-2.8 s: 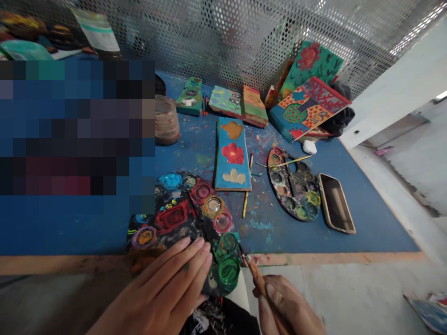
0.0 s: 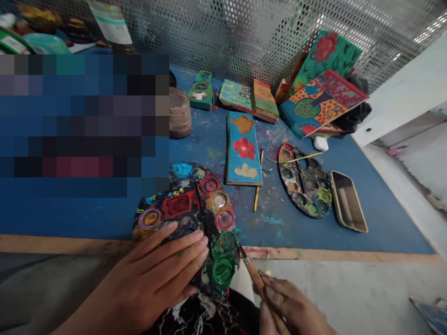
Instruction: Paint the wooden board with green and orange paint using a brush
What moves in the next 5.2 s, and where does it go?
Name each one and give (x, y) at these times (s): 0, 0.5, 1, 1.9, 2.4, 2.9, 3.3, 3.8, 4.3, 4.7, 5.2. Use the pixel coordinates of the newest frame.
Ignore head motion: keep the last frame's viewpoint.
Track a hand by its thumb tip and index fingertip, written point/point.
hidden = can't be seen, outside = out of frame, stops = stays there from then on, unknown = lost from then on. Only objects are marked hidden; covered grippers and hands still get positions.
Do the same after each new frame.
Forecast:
wooden-handled craft knife: (260, 284) (306, 278) (261, 230) (289, 290) (261, 228) (318, 263) (293, 281) (282, 276) (280, 235) (279, 231) (272, 225)
left hand: (197, 278)/(211, 258) (194, 276)/(213, 256) (196, 276)/(210, 256) (200, 281)/(214, 258) (198, 282)/(213, 258) (196, 280)/(211, 258) (194, 279)/(211, 257) (191, 279)/(211, 258) (189, 281)/(211, 257) (188, 279)/(209, 258) (188, 275)/(207, 255)
right hand: (268, 286)/(259, 279) (282, 254)/(274, 244) (243, 240)/(241, 240) (263, 259)/(256, 245) (234, 230)/(242, 225) (291, 250)/(272, 229) (268, 268)/(267, 269) (261, 273)/(257, 282) (254, 220)/(282, 247) (262, 219)/(283, 237) (258, 215)/(277, 226)

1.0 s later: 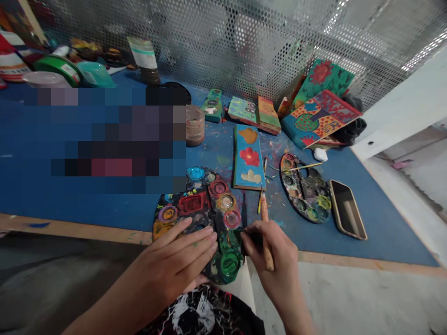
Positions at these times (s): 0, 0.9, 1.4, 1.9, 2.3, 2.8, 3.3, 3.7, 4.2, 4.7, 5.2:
wooden-handled craft knife: (265, 228) (290, 281) (265, 227) (315, 253) (293, 270) (283, 261) (282, 229) (281, 228) (275, 224) (264, 206) (265, 205)
right hand: (248, 237)/(247, 237) (267, 255)/(261, 241) (241, 228)/(248, 224) (291, 242)/(275, 226) (271, 260)/(270, 259) (266, 258)/(262, 266) (259, 216)/(284, 240) (266, 218)/(285, 234) (262, 214)/(279, 226) (259, 201)/(276, 185) (265, 195)/(273, 178)

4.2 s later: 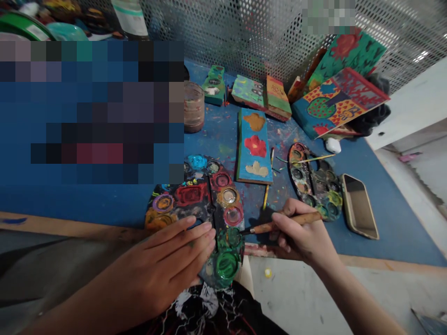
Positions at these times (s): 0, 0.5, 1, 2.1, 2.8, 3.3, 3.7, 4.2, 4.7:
wooden-handled craft knife: (283, 223) (271, 204) (273, 203) (273, 202) (248, 204) (283, 230) (294, 234) (285, 229) (278, 248)
left hand: (199, 266)/(217, 248) (200, 267)/(218, 250) (203, 269)/(218, 249) (203, 270)/(218, 250) (202, 266)/(219, 247) (201, 265)/(219, 249) (208, 268)/(218, 246) (208, 276)/(217, 247) (206, 274)/(216, 246)
right hand: (269, 213)/(287, 225) (266, 198)/(285, 180) (274, 192)/(283, 172) (274, 194)/(287, 178) (252, 191)/(258, 163) (287, 215)/(311, 201) (299, 226)/(329, 228) (286, 229)/(299, 235) (289, 265)/(284, 257)

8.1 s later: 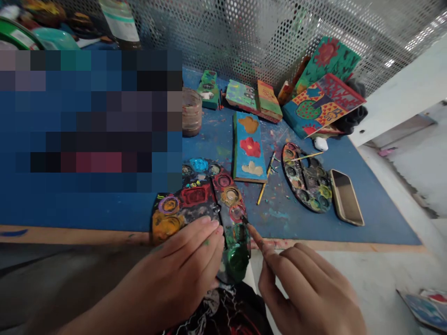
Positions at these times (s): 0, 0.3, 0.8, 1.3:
wooden-handled craft knife: (260, 242) (251, 238) (272, 229) (273, 206)
right hand: (267, 260)/(258, 255) (258, 269)/(249, 263) (280, 226)/(282, 245) (270, 204)/(274, 207)

